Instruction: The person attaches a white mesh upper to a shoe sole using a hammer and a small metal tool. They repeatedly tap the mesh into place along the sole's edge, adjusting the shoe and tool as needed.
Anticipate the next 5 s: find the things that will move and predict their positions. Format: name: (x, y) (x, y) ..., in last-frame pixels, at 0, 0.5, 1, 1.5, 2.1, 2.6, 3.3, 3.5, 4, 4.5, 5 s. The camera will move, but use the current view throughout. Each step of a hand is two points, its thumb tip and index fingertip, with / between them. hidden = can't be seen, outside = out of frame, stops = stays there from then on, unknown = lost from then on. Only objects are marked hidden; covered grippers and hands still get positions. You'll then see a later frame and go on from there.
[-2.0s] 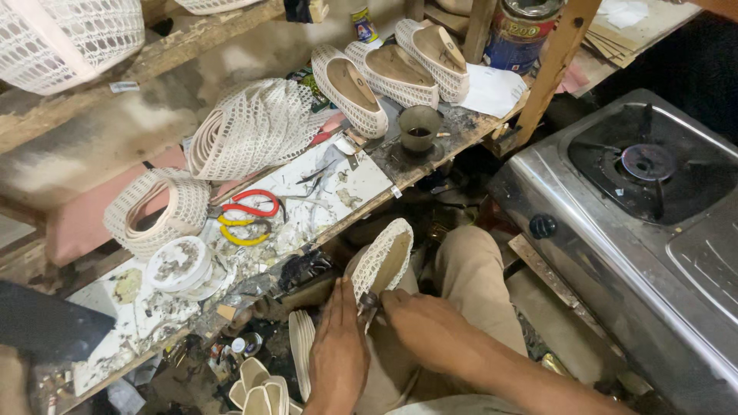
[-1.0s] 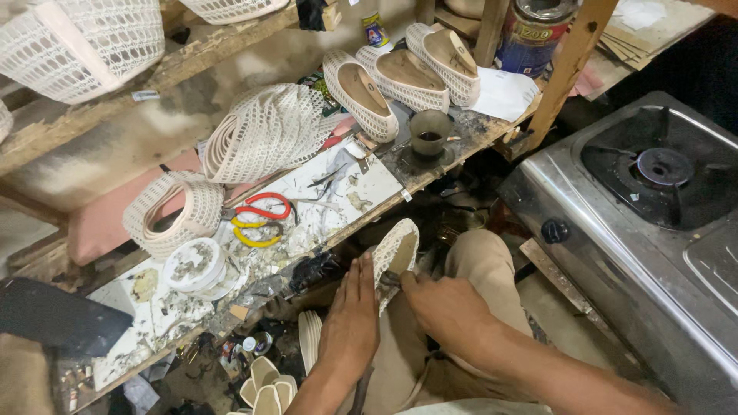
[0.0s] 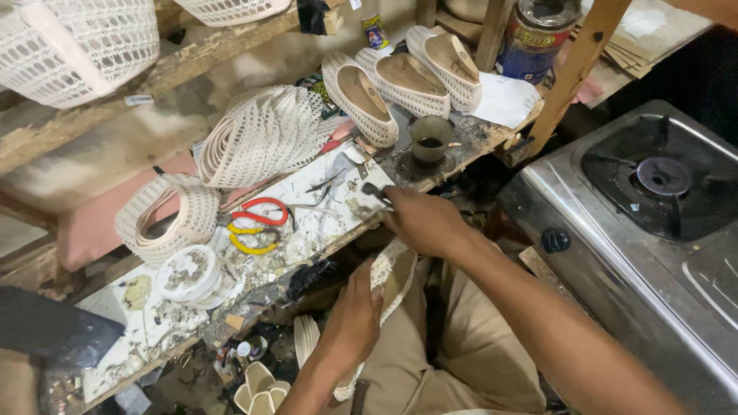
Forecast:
white mesh shoe on a wooden last: (383, 294) (353, 316) (438, 297) (444, 293) outside (483, 297) (448, 283) (455, 285) (452, 290) (450, 288) (447, 286)
black metal pincers: (379, 194) (340, 179) stops
left hand: (379, 289)/(369, 258) (359, 313)/(345, 278) (370, 239)/(396, 251) (400, 248)/(438, 238) (401, 271)/(420, 273) (440, 276)/(412, 227) (380, 256)/(388, 244) (383, 257)/(392, 249) (382, 269)/(388, 254) (389, 270)/(390, 256) (387, 273)/(383, 256)
right hand: (387, 217)/(391, 196) (352, 264)/(341, 245) (458, 340)/(473, 296) (457, 350)/(484, 302) (694, 293)/outside (529, 293)/(502, 307) (397, 287)/(410, 236) (402, 292)/(414, 231) (400, 295)/(394, 262) (400, 295)/(412, 249) (396, 296)/(408, 241)

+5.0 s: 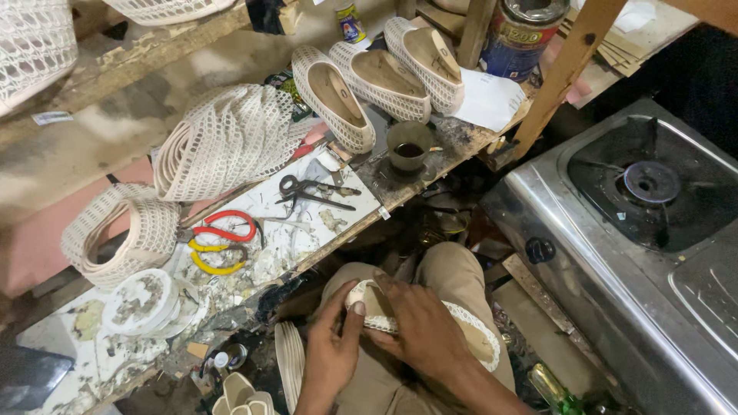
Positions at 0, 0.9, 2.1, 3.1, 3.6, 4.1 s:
white mesh shoe on a wooden last: (424, 323) (427, 332) (374, 398) (376, 392) (376, 388) (377, 397)
left hand: (359, 307)/(356, 286) (370, 318)/(355, 283) (341, 302)/(367, 326) (353, 306)/(373, 331) (355, 307)/(374, 331) (349, 312)/(369, 335)
right hand: (368, 337)/(380, 275) (377, 338)/(384, 278) (393, 329)/(379, 332) (393, 371)/(385, 346) (382, 359)/(386, 346) (406, 360)/(393, 348)

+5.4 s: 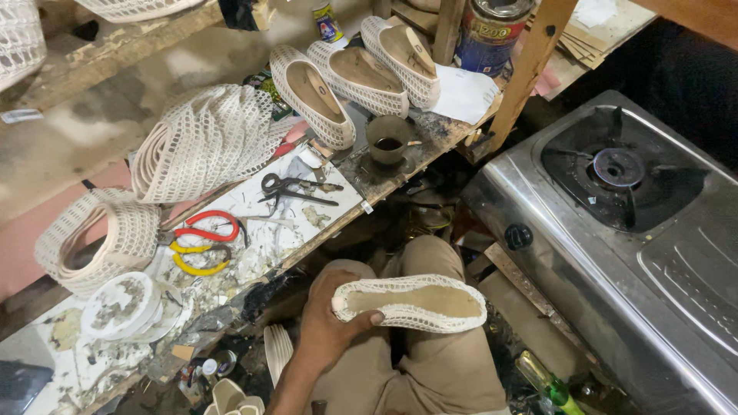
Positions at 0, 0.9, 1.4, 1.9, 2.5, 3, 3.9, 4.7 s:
white mesh shoe on a wooden last: (409, 303) (397, 306) (401, 307) (391, 308) (401, 304) (400, 301) (418, 310) (412, 305)
hammer with black-wrapped handle: hidden (415, 295) (377, 296) (403, 277) (390, 290) (409, 292) (424, 327) (529, 333)
left hand: (379, 316)/(356, 279) (370, 331)/(343, 285) (369, 333)/(352, 286) (369, 334)/(350, 288) (364, 331)/(350, 276) (368, 323)/(362, 288) (375, 336)/(358, 288) (420, 335)/(411, 269)
right hand: (386, 409)/(377, 390) (403, 317)/(401, 301) (388, 327)/(391, 320) (395, 301)/(384, 278) (409, 317)/(404, 304) (407, 320)/(396, 287) (431, 363)/(429, 346) (531, 376)/(539, 361)

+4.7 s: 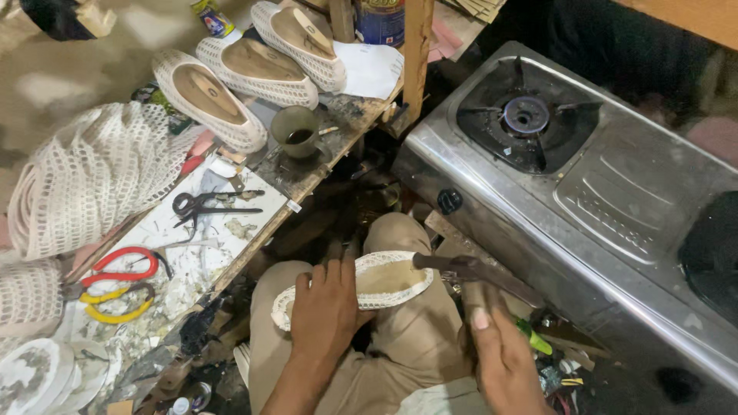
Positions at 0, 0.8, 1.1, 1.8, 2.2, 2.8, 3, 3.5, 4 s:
white mesh shoe on a wooden last: (355, 288) (352, 296) (353, 291) (334, 235) (313, 314) (300, 314) (286, 317) (237, 335) (193, 333)
black metal pincers: (210, 206) (210, 206) (210, 206) (210, 206) (210, 206) (210, 206) (210, 206) (210, 206) (197, 196)
hammer with black-wrapped handle: (472, 286) (504, 282) (458, 274) hidden hidden hidden hidden hidden hidden
left hand: (370, 315)/(347, 254) (366, 318)/(345, 263) (367, 318)/(348, 260) (352, 282)/(313, 232) (207, 264)/(258, 221) (199, 270)/(257, 233) (186, 275)/(254, 237) (47, 319)/(119, 270) (182, 307)/(219, 270)
right hand: (479, 325)/(485, 309) (491, 296)/(486, 292) (454, 297)/(449, 288) (389, 382)/(399, 338) (357, 389)/(374, 315) (348, 378)/(356, 318) (344, 388)/(342, 329) (323, 339)/(324, 317) (206, 210)/(209, 187)

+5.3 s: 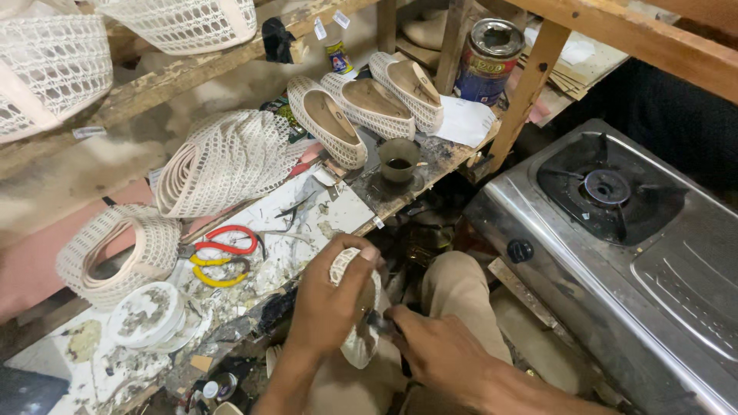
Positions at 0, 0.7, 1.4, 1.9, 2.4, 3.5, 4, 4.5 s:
white mesh shoe on a wooden last: (356, 307) (321, 300) (334, 315) (389, 294) (383, 296) (396, 72) (403, 84) (403, 84)
black metal pincers: (382, 323) (379, 296) (301, 205) (309, 204) stops
left hand: (368, 252)/(373, 257) (277, 229)/(296, 236) (317, 283)/(321, 258) (320, 243)/(369, 230) (318, 227)/(369, 209) (398, 273)/(411, 274) (398, 267)/(410, 268) (424, 295)/(430, 290)
right hand: (397, 343)/(394, 326) (370, 301)/(371, 301) (308, 224)/(301, 200) (441, 323)/(425, 304) (418, 359)/(429, 325) (384, 80)/(387, 48) (450, 273)/(447, 272) (458, 286)/(455, 282)

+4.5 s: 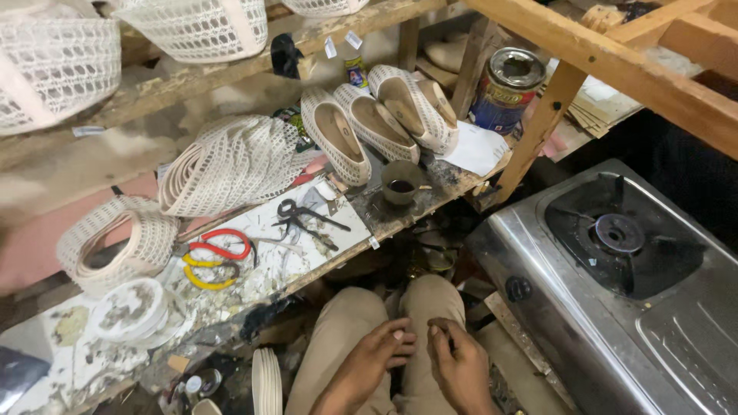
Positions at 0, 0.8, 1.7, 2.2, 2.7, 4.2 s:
left hand: (398, 331)/(408, 325) outside/(426, 401) (404, 388)/(406, 361) (355, 266)/(345, 265) (359, 223)/(352, 226) (252, 356)/(248, 350)
right hand: (434, 327)/(433, 322) (431, 414)/(429, 398) (438, 371)/(433, 357) (425, 284)/(423, 278) (425, 241)/(421, 243) (369, 337)/(363, 335)

